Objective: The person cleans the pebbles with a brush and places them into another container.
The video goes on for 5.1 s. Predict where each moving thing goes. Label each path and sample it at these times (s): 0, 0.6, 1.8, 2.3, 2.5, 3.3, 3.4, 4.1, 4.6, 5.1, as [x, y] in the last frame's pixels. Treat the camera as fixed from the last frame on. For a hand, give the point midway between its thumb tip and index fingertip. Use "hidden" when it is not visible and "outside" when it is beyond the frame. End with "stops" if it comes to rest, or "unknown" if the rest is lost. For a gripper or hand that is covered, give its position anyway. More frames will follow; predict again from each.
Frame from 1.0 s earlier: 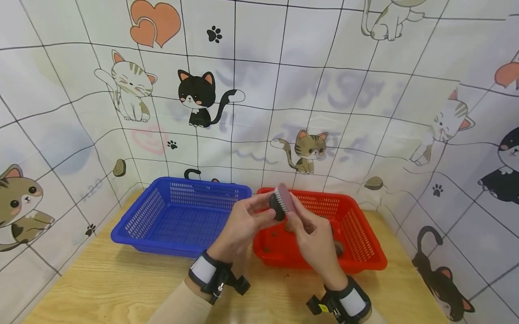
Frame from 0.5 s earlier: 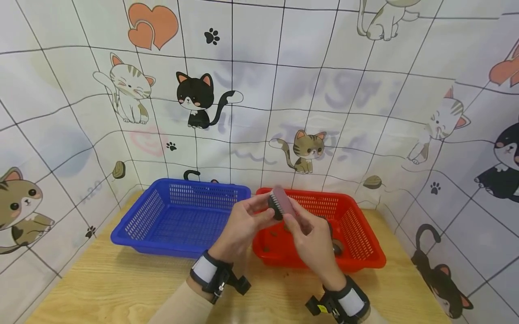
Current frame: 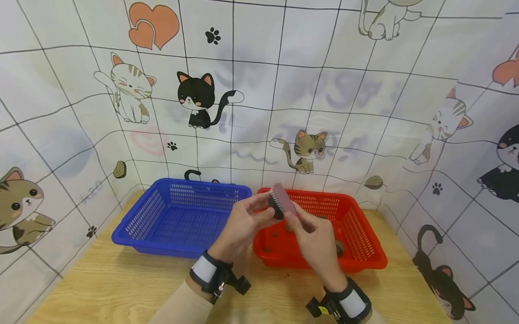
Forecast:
pink brush: [286, 204] [286, 205] [288, 208] [288, 205] [285, 211] [284, 204] [286, 204] [293, 200] [309, 199] [311, 199]
left hand: [277, 201] [276, 199] [275, 198] [275, 198] [274, 198] [277, 201] [276, 200] [280, 199] [280, 197] [292, 210]
right hand: [290, 210] [289, 219] [290, 226] [289, 224] [287, 229] [287, 225] [287, 223] [295, 218] [309, 220] [312, 221]

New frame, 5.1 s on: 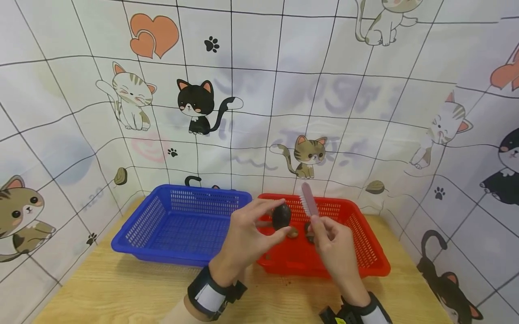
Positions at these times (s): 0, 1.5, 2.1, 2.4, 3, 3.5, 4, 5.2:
pink brush: [311, 204] [317, 201] [319, 201] [321, 201] [321, 201] [320, 203] [323, 204] [340, 197]
black oval pebble: [281, 217] [206, 195] [194, 202] hidden hidden hidden [192, 219] [192, 219]
left hand: [292, 215] [211, 196] [196, 211] [197, 217] [197, 220] [211, 194] [259, 196] [300, 234]
right hand: [313, 226] [319, 221] [321, 221] [323, 221] [323, 220] [322, 219] [324, 218] [340, 211]

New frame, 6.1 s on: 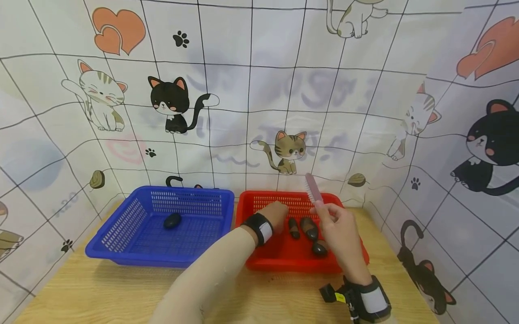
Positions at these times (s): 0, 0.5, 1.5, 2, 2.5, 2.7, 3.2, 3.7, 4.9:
pink brush: [315, 193] [316, 191] [309, 193] [297, 196] [284, 203] [278, 206] stops
small tan pebble: hidden hidden [272, 213] [269, 205] [266, 204] [266, 206] [264, 203] stops
left hand: [286, 226] [289, 220] [278, 213] [275, 203] [270, 203] [270, 204] [269, 203] [268, 202] [264, 200]
right hand: [317, 206] [317, 205] [311, 208] [298, 213] [285, 220] [282, 226] stops

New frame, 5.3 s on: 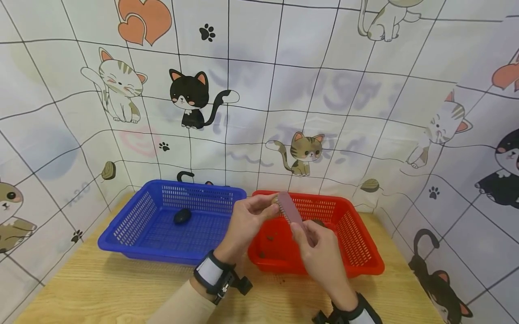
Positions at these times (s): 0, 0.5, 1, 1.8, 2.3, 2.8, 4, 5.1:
pink brush: [291, 212] [292, 215] [295, 212] [295, 202] [293, 206] [292, 211] [302, 205] [297, 211]
right hand: [294, 231] [295, 234] [298, 231] [298, 222] [294, 228] [294, 230] [303, 225] [298, 231]

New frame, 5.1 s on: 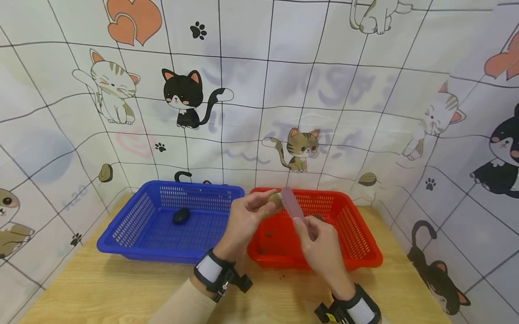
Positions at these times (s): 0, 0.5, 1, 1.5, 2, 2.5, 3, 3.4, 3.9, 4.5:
pink brush: [294, 207] [292, 205] [291, 203] [304, 202] [300, 204] [296, 207] [295, 208] stops
right hand: [296, 227] [295, 226] [294, 225] [306, 221] [303, 223] [301, 227] [300, 230] stops

